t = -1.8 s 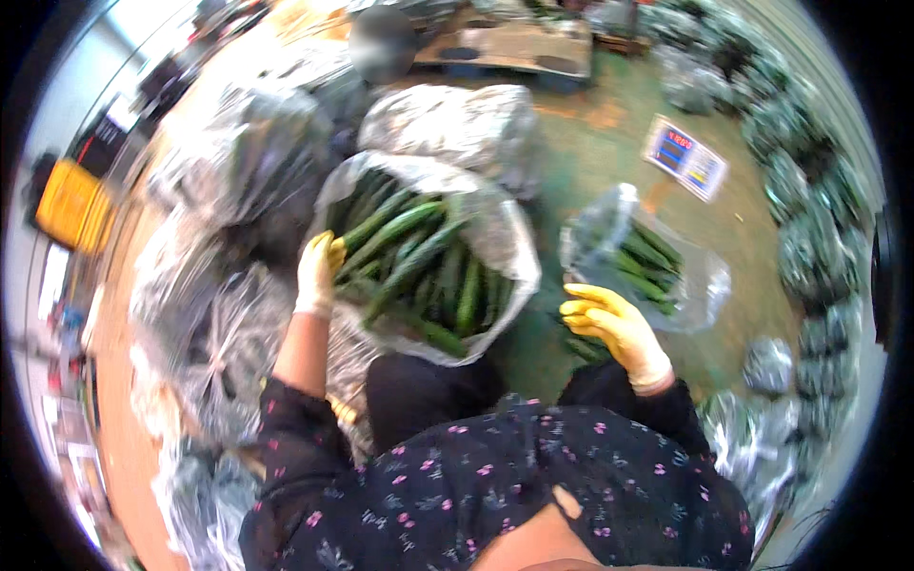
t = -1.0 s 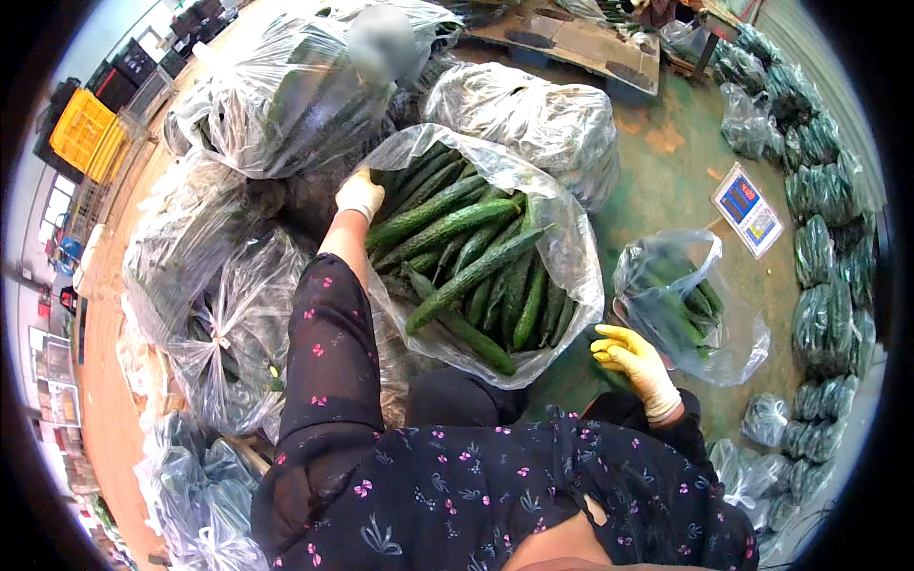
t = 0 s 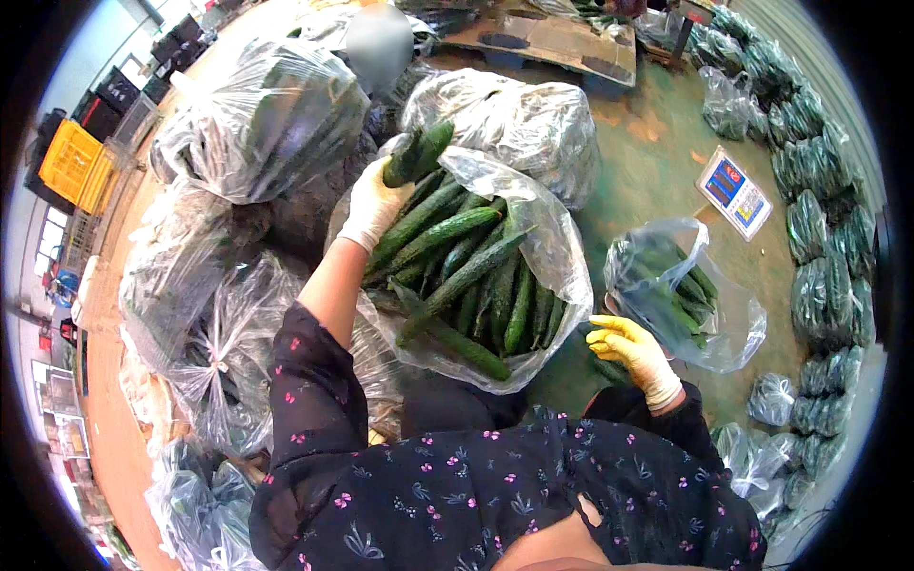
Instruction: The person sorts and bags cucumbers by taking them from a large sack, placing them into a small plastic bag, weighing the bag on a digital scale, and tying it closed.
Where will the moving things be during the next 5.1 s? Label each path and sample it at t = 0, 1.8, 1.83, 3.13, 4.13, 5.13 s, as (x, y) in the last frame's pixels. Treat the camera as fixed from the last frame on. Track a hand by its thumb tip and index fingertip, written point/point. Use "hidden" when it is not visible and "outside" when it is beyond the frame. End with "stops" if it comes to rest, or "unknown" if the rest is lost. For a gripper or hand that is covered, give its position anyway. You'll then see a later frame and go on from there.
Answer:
long green cucumber: (428, 150) (630, 256) (634, 259) (604, 285) (633, 276) (654, 282)
dark green cucumber: (401, 160) (431, 238) (439, 237) (435, 280) (435, 280) hidden
long slender cucumber: (460, 283) (460, 283) (460, 283) (470, 263) (423, 236) (423, 236)
left hand: (411, 182)/(400, 163) (418, 241)/(418, 228) (415, 242)/(418, 230) (434, 296)/(420, 274) (454, 279)/(458, 235) (442, 262)/(431, 257)
right hand: (610, 337)/(597, 322) (644, 304)/(630, 286) (645, 304)/(630, 286) (622, 328)/(604, 308) (640, 319)/(625, 297) (661, 310)/(645, 294)

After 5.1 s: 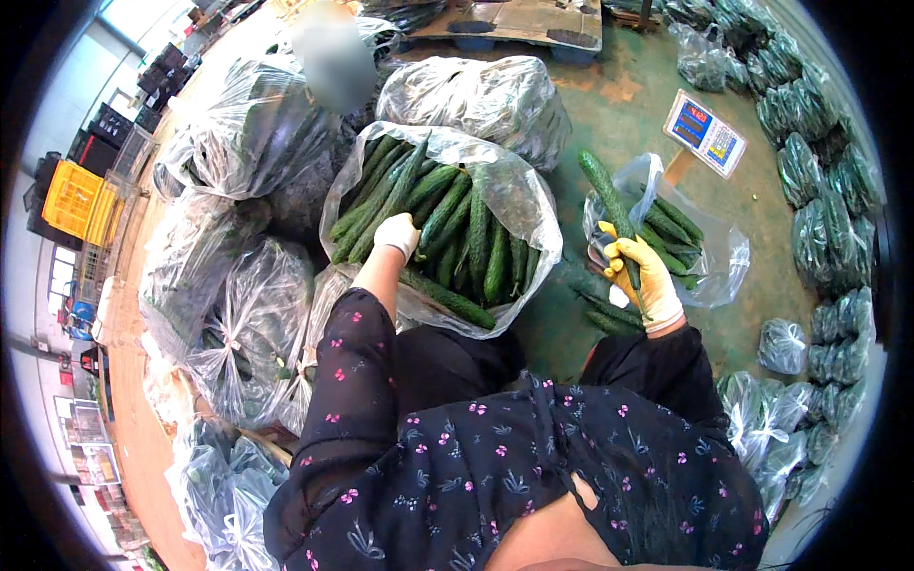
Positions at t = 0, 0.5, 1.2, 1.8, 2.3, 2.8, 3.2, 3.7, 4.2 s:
long green cucumber: (614, 214) (605, 205) (613, 212) (608, 216) (612, 216) (615, 213) (592, 207) (508, 236) (507, 241)
thick green cucumber: (426, 190) (425, 187) (401, 199) (372, 171) stops
straight green cucumber: (450, 298) (450, 298) (450, 298) (453, 303) (444, 306) (403, 297) (285, 213) (408, 242) (437, 245)
tapered dark cucumber: hidden hidden hidden hidden hidden (379, 277) (327, 213) (436, 232) (479, 248)
left hand: (422, 230)/(413, 227) (425, 228)/(411, 226) (359, 226)/(369, 236) (421, 275)/(427, 263) (402, 306)/(404, 275) (355, 296)/(353, 274) (311, 242)/(342, 208) (418, 253)/(453, 216) (454, 270)/(464, 228)
right hand: (625, 240)/(609, 228) (619, 236)/(603, 223) (623, 236)/(604, 228) (619, 235)/(599, 228) (623, 236)/(604, 229) (626, 230)/(605, 223) (610, 242)/(588, 226) (535, 302)/(510, 262) (528, 306)/(504, 274)

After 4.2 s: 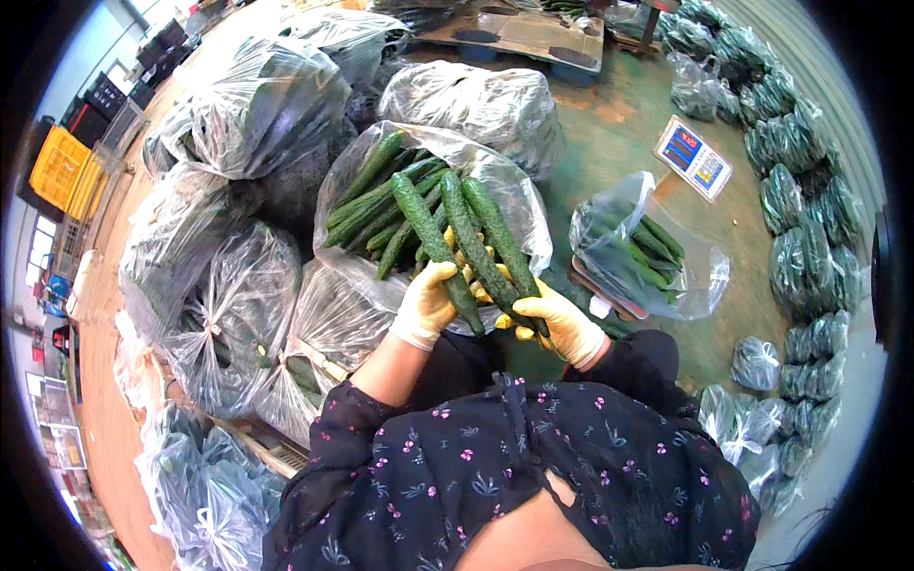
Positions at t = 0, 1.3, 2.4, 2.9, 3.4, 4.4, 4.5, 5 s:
small clear plastic bag of cucumbers: (647, 253) (647, 253) (628, 246) (640, 234) stops
long green cucumber: (503, 243) (686, 291) hidden hidden hidden hidden hidden hidden
straight green cucumber: (433, 243) (422, 206) stops
tapered dark cucumber: (474, 248) (669, 290) hidden hidden hidden hidden hidden hidden
thin curved cucumber: hidden hidden (428, 201) (428, 201) (428, 201) (428, 201) (444, 194) (469, 211)
left hand: (449, 267)/(459, 229) (375, 245)/(362, 217) (398, 255)/(395, 245) (476, 302)/(465, 300) (477, 301)/(467, 295) (448, 232)/(451, 225) (452, 236)/(456, 230) (472, 247)/(471, 242)
right hand: (521, 306)/(497, 275) (683, 304)/(672, 300) (627, 230)/(627, 220) (491, 232)/(495, 181) (592, 108)/(593, 111) (550, 203)/(548, 177) (530, 214)/(520, 203) (531, 231)/(535, 216)

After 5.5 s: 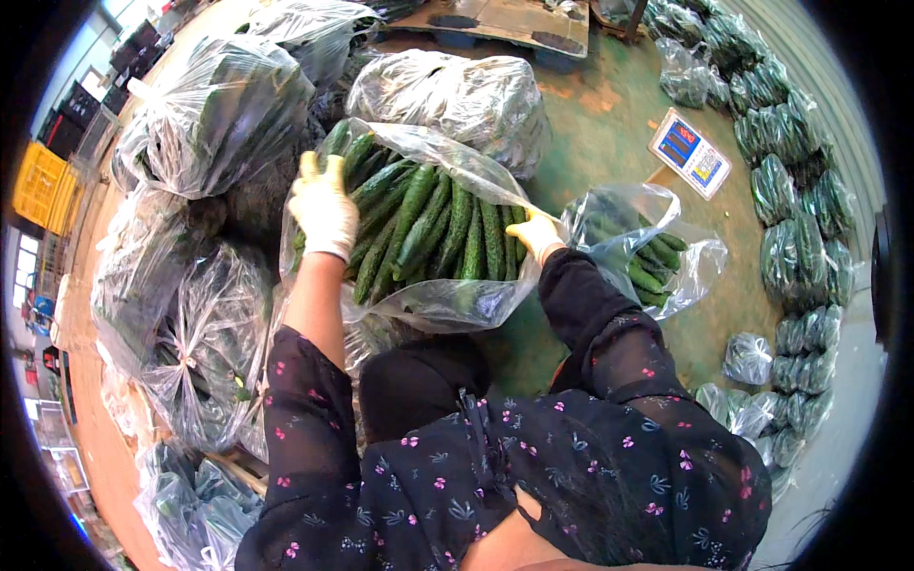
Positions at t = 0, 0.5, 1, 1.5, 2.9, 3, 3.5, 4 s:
small clear plastic bag of cucumbers: (643, 250) (643, 250) (643, 250) (643, 250) (670, 251) (672, 250) (655, 260) (655, 260)
thin curved cucumber: (328, 154) (299, 196) stops
bumpy green cucumber: hidden (416, 206) (367, 239) (401, 252) hidden hidden hidden hidden
long curved cucumber: (520, 231) (520, 226) (524, 224) (518, 209) (628, 249) (627, 246) hidden hidden
left hand: (334, 191)/(339, 160) (427, 255)/(410, 241) (319, 308)/(354, 297) (406, 335)/(417, 303) (647, 182)/(652, 183) (646, 185)/(649, 186) (596, 211)/(584, 195) (376, 240)/(369, 231)
right hand: (506, 230)/(515, 214) (514, 225)/(527, 201) (517, 210)/(517, 214) (510, 284)/(531, 241) (639, 275)/(634, 253) (637, 272)/(635, 251) (641, 272)/(651, 248) (607, 301)/(603, 265)

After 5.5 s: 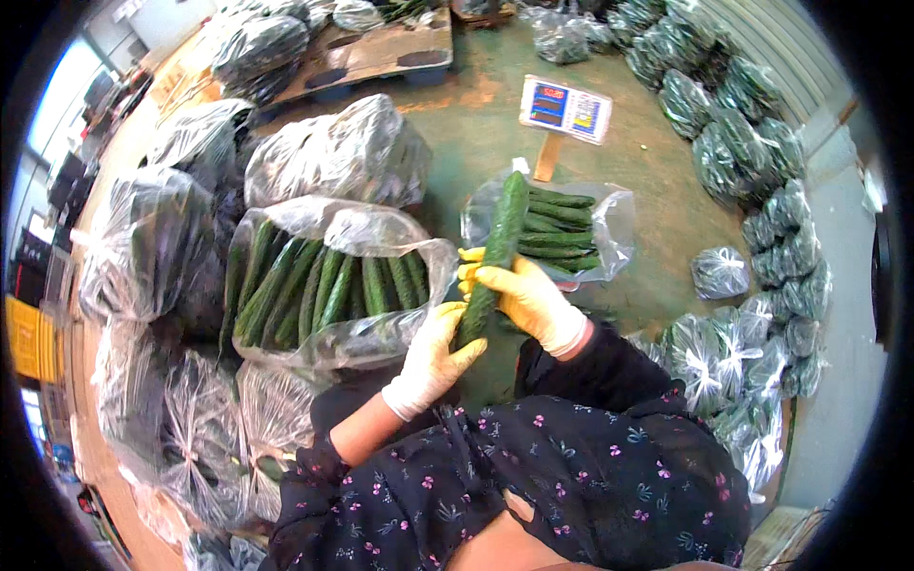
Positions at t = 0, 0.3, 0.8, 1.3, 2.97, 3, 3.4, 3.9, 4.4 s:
small clear plastic bag of cucumbers: (554, 228) (556, 227) (558, 221) (522, 212) (551, 222) (550, 222) (538, 230) (564, 237) (546, 238)
large green cucumber: (496, 257) (648, 208) (533, 239) (563, 199) hidden hidden hidden hidden hidden
left hand: (478, 341)/(467, 311) (517, 240)/(488, 213) (502, 175)/(504, 179) (521, 287)/(494, 233) (491, 177)/(499, 181) (490, 176)/(498, 179) (482, 181)/(490, 196) (557, 190)/(552, 186) (550, 217)/(548, 201)
right hand: (484, 272)/(468, 255) (628, 220)/(632, 185) (547, 252)/(538, 231) (545, 231)/(534, 189) (616, 193)/(611, 176) (607, 192)/(602, 174) (563, 206)/(552, 195) (538, 215)/(544, 162) (545, 198)/(542, 196)

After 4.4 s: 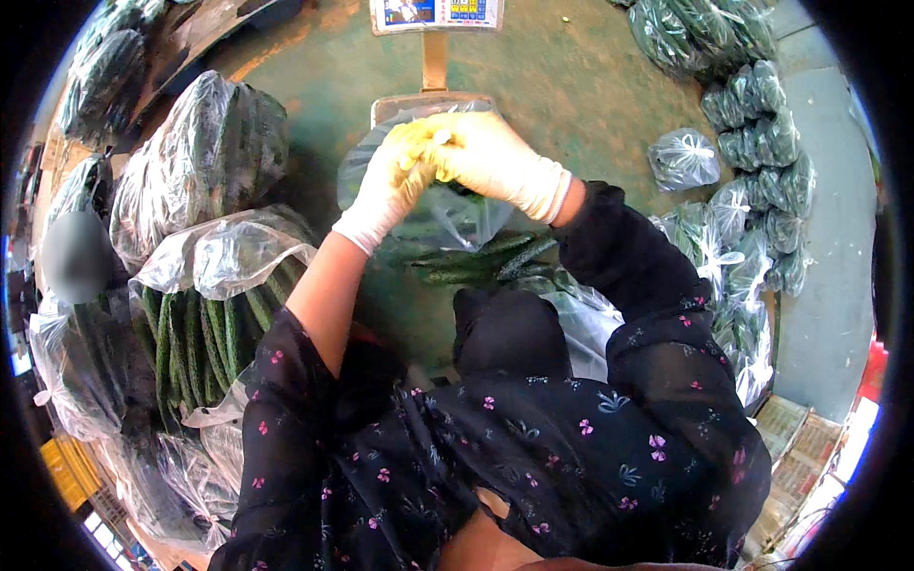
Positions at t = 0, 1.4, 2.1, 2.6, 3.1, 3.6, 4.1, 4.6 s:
small clear plastic bag of cucumbers: (436, 197) (448, 189) (448, 180) (447, 179) (447, 184) (455, 188) (446, 191) (440, 191)
left hand: (440, 158)/(435, 131) (463, 155)/(481, 148) (458, 150)/(436, 156) (409, 160)/(407, 175) (389, 110)/(397, 124) (387, 133)/(399, 148) (460, 140)/(467, 148) (465, 164)/(473, 147)
right hand: (415, 149)/(414, 142) (469, 120)/(460, 123) (474, 124)/(472, 119) (506, 118)/(504, 117) (491, 90)/(490, 101) (523, 117)/(523, 130) (456, 146)/(452, 133) (453, 124)/(437, 132)

